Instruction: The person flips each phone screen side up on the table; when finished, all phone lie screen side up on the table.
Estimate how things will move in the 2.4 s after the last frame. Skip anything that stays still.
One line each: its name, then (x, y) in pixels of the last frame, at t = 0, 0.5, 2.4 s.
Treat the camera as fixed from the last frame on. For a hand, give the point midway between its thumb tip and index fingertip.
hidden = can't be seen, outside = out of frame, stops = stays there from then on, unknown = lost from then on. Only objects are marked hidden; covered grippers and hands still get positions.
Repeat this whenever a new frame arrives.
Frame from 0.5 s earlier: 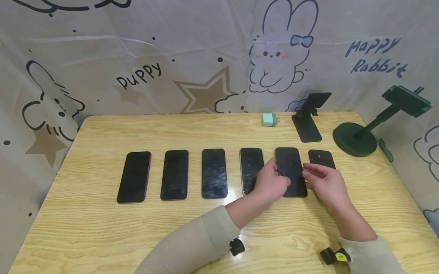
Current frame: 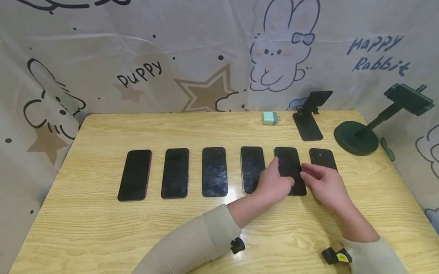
black smartphone: (325, 164) (325, 164) (337, 171)
left hand: (281, 165) (309, 167) (324, 162)
right hand: (300, 167) (332, 163) (342, 164)

